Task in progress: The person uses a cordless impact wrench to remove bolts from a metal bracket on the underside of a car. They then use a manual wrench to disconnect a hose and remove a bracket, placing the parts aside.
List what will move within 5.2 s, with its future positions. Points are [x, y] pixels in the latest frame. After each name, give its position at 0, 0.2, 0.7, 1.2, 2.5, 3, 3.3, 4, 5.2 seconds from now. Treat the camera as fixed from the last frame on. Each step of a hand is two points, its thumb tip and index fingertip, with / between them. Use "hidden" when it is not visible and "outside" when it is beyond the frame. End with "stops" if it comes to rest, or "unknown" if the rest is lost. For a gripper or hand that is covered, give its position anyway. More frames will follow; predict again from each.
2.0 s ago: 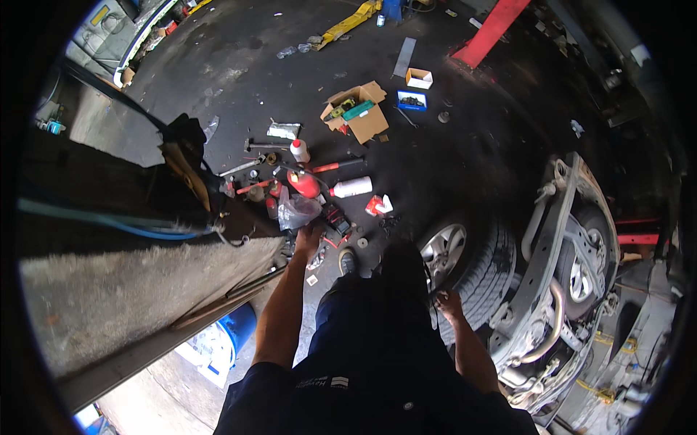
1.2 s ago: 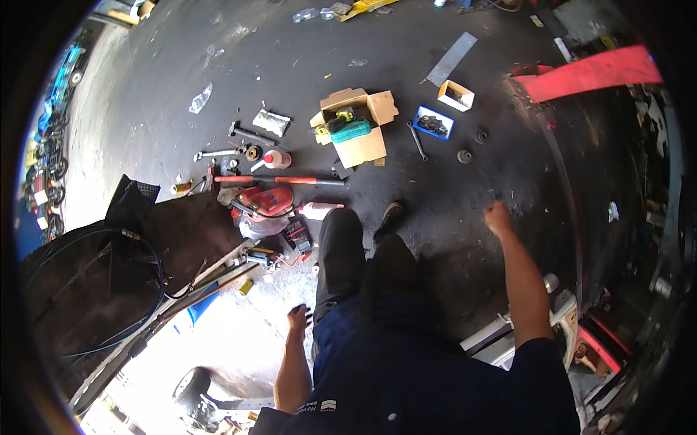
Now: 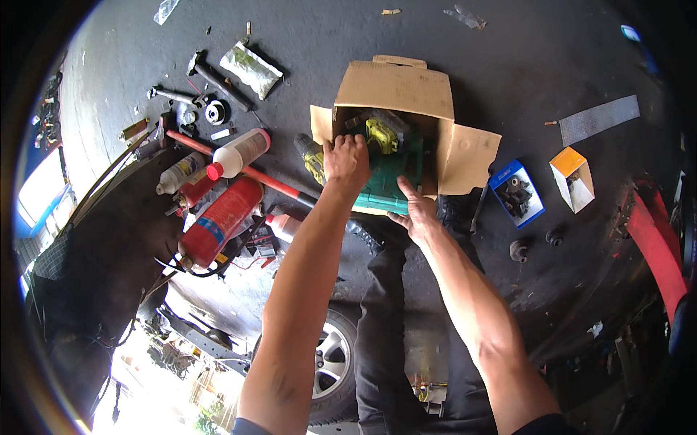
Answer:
green plastic tool case: [389, 179] [391, 192] [397, 262] [352, 187] [344, 128] [342, 127] [348, 139] [348, 139] hidden
yellow-green and black cordless drill: [351, 150] [350, 166] [321, 256] [306, 208] [351, 164] [362, 158] [339, 168] [339, 168] hidden
small blue-handled screwdriver: hidden hidden hidden hidden hidden [441, 183] [475, 200] [398, 290] [157, 341]
left hand: [357, 153]/[356, 143] [353, 179]/[350, 163] [332, 278]/[321, 267] [316, 226]/[296, 215] [373, 167]/[358, 155] [376, 155]/[371, 145] [382, 229]/[360, 209] [314, 380]/[320, 372] [216, 375]/[216, 371]
right hand: [399, 177]/[397, 187] [400, 200]/[402, 204] [423, 297]/[429, 285] [393, 231]/[398, 211] [399, 145]/[401, 125] [406, 159]/[406, 134] [471, 203]/[479, 191] [395, 305]/[405, 285] [159, 344]/[157, 336]

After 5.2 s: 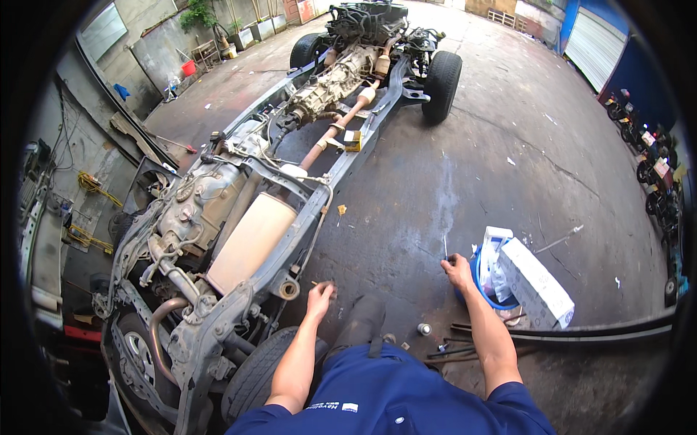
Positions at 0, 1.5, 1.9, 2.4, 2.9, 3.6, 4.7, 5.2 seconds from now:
small blue-handled screwdriver: [446, 254] [421, 88] [384, 79] [365, 85] stops
left hand: [331, 289]/[334, 288] [364, 92]/[365, 97] [355, 83]/[353, 88] [351, 82]/[349, 84] [350, 82]/[349, 84] [348, 82]/[348, 84] [361, 85]/[360, 86] [361, 84]/[357, 86]
right hand: [442, 265]/[448, 262] [421, 89]/[423, 91] [386, 79]/[387, 80] [367, 85]/[366, 85] stops

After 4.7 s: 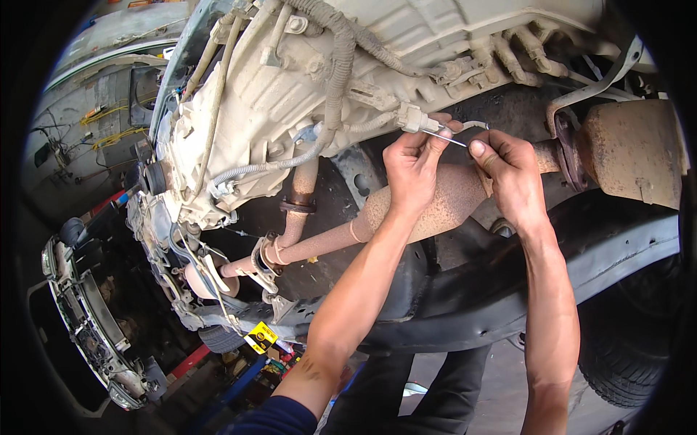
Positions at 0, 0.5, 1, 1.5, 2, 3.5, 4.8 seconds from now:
small blue-handled screwdriver: [464, 145] [462, 147] [462, 150] [467, 162] [472, 159] [463, 158] [536, 383]
left hand: [447, 132]/[450, 124] [453, 130]/[439, 110] [462, 153]/[454, 144] [475, 171]/[488, 168] [487, 164]/[494, 168] [479, 176]/[481, 174] [490, 186]/[472, 140]
right hand: [471, 145]/[470, 156] [471, 150]/[475, 148] [471, 156]/[472, 150] [475, 141]/[474, 123] [432, 131]/[429, 129] [448, 133]/[441, 120] [529, 385]/[521, 380]

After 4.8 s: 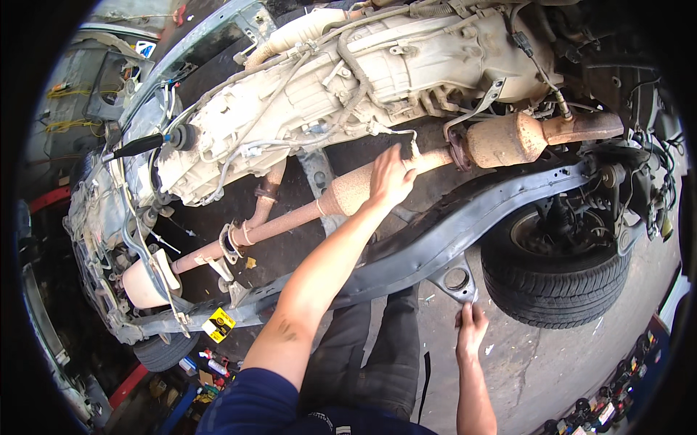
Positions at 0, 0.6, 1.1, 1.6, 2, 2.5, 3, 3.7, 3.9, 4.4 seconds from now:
small blue-handled screwdriver: [470, 303] [421, 400] [402, 407] [495, 380] [581, 328] [650, 254] [679, 195] [658, 104] hidden hidden
left hand: [411, 172]/[401, 146] [392, 226]/[396, 210] [469, 331]/[471, 318] [559, 374]/[561, 363] [617, 316]/[617, 305] [597, 237]/[592, 234] [619, 226]/[614, 226] [625, 100]/[617, 102] [633, 105]/[629, 108] unknown
right hand: [465, 305]/[458, 305] [414, 399]/[412, 396] [396, 408]/[400, 403] [489, 385]/[493, 378] [530, 384]/[529, 382] [597, 327]/[594, 328] [679, 198]/[677, 196] [658, 105]/[657, 107] unknown

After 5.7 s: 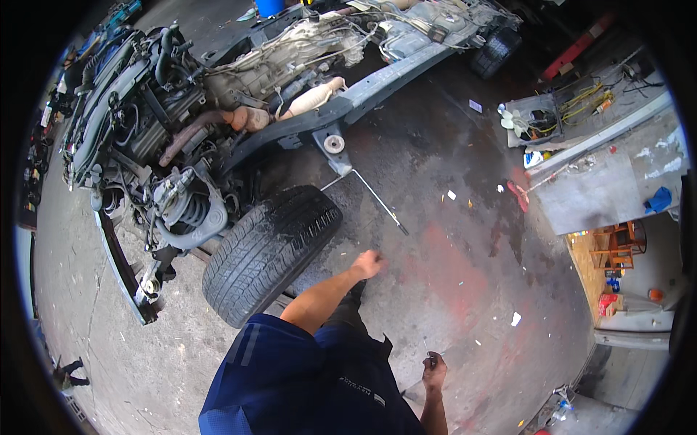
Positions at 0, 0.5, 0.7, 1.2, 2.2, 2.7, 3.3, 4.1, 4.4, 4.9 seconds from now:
small blue-handled screwdriver: [431, 357] [472, 293] [454, 237] [381, 86] [286, 100] [286, 100] [279, 99] stops
left hand: [378, 264]/[376, 262] [348, 235]/[344, 235] [339, 232]/[336, 232] [296, 109]/[294, 113] [276, 93]/[276, 96] [277, 93]/[278, 97] stops
right hand: [428, 361]/[430, 355] [468, 294]/[470, 293] [485, 252]/[487, 251] [382, 86]/[381, 92] [286, 100]/[284, 103] [283, 98]/[282, 101] [278, 94]/[277, 97] stops

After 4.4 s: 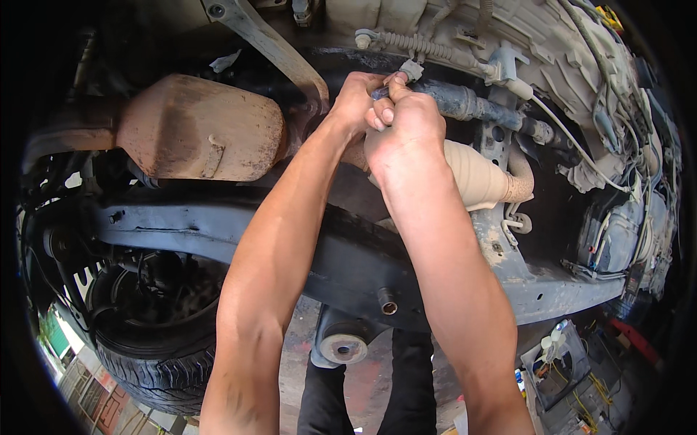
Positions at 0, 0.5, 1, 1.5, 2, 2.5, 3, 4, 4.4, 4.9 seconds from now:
small blue-handled screwdriver: [383, 92] [380, 93] [483, 190] [540, 250] [531, 249] [537, 248] [564, 247] [561, 247] stops
oxygen sensor cable with grey plug: [399, 78] [397, 79] [416, 101] [394, 87] stops
left hand: [387, 79]/[403, 85] [396, 77]/[398, 95] [410, 116]/[389, 114] [455, 213]/[459, 187] [482, 262]/[474, 253] [471, 258]/[462, 260] [471, 252]/[459, 259] [468, 252]/[456, 261] stops
right hand: [397, 79]/[390, 80] [394, 78]/[386, 80] [483, 194]/[476, 184] [540, 261]/[544, 249] [532, 260]/[534, 249] [539, 257]/[541, 246] [565, 254]/[566, 246] [563, 255]/[565, 250] stops

